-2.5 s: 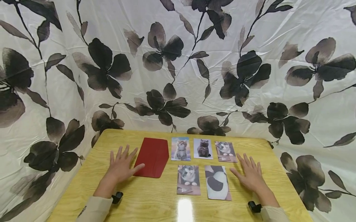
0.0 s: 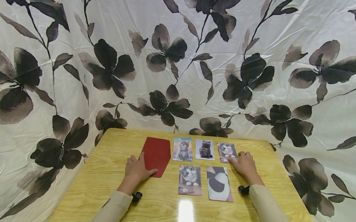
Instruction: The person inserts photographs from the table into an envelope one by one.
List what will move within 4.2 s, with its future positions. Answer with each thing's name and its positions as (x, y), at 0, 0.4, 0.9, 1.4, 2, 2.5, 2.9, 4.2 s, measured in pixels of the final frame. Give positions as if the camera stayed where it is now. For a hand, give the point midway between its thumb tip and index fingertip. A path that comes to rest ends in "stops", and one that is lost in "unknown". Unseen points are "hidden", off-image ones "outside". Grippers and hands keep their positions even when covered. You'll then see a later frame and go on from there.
red envelope: (155, 157) (155, 157) (155, 155) (156, 154) (156, 154) (155, 152) (159, 151) (161, 151)
gray and white cat photo: (228, 153) (228, 153) (227, 153) (227, 153) (227, 154) (227, 148) (217, 146) (185, 146)
right hand: (228, 156) (228, 157) (228, 158) (228, 157) (230, 157) (230, 152) (220, 151) (189, 150)

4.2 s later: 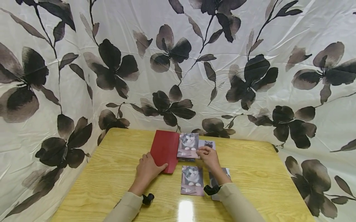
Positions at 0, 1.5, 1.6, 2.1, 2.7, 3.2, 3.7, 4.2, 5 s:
gray and white cat photo: (188, 146) (178, 145) (177, 145) (177, 144) (176, 145) (174, 144) (173, 144) stops
right hand: (192, 150) (180, 148) (179, 148) (176, 148) (172, 148) (169, 147) (167, 147) (176, 144) (194, 146)

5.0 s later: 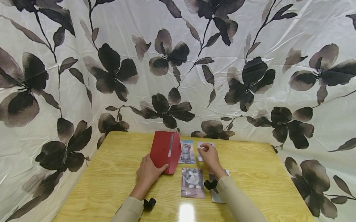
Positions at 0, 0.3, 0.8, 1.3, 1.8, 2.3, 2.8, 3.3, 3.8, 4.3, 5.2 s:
black cat photo: (205, 150) (205, 150) (205, 150) (205, 150) (207, 152) (207, 152) (207, 151) (207, 152) (206, 150) (204, 145) (187, 145)
right hand: (194, 147) (200, 151) (206, 154) (207, 156) (207, 156) (207, 156) (208, 155) (209, 155) (209, 154) (208, 150) (191, 149)

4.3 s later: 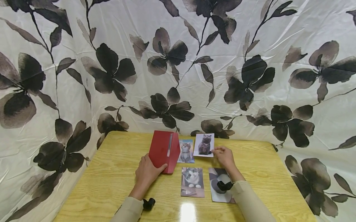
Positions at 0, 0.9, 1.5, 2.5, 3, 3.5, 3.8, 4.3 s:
black cat photo: (204, 145) (186, 145) (180, 146) (176, 146) (174, 146) (174, 146) stops
right hand: (207, 150) (190, 149) (183, 150) (178, 150) (175, 149) (174, 148) (172, 148) (169, 148)

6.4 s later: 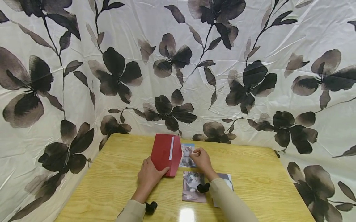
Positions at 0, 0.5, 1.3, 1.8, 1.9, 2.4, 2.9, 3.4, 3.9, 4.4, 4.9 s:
kitten photo with pastel blue background: (187, 155) (187, 155) (187, 155) (192, 151) (192, 150) (200, 141) (202, 140) (202, 138) (204, 136) (208, 131) (206, 128)
right hand: (187, 153) (188, 158) (186, 159) (187, 160) (187, 159) (187, 157) (189, 155) (190, 155) (194, 153) (196, 151) (191, 152)

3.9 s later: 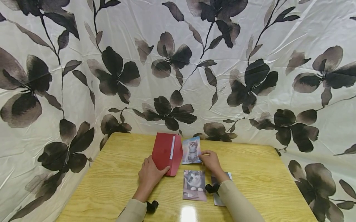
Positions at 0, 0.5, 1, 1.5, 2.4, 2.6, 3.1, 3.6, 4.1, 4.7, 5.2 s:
kitten photo with pastel blue background: (191, 150) (194, 147) (188, 147) (182, 149) (178, 150) (178, 150) (178, 150) (177, 150) (175, 150) stops
right hand: (194, 154) (196, 153) (191, 153) (185, 154) (181, 156) (181, 156) (180, 153) (177, 154) (174, 154) (171, 154) (169, 153)

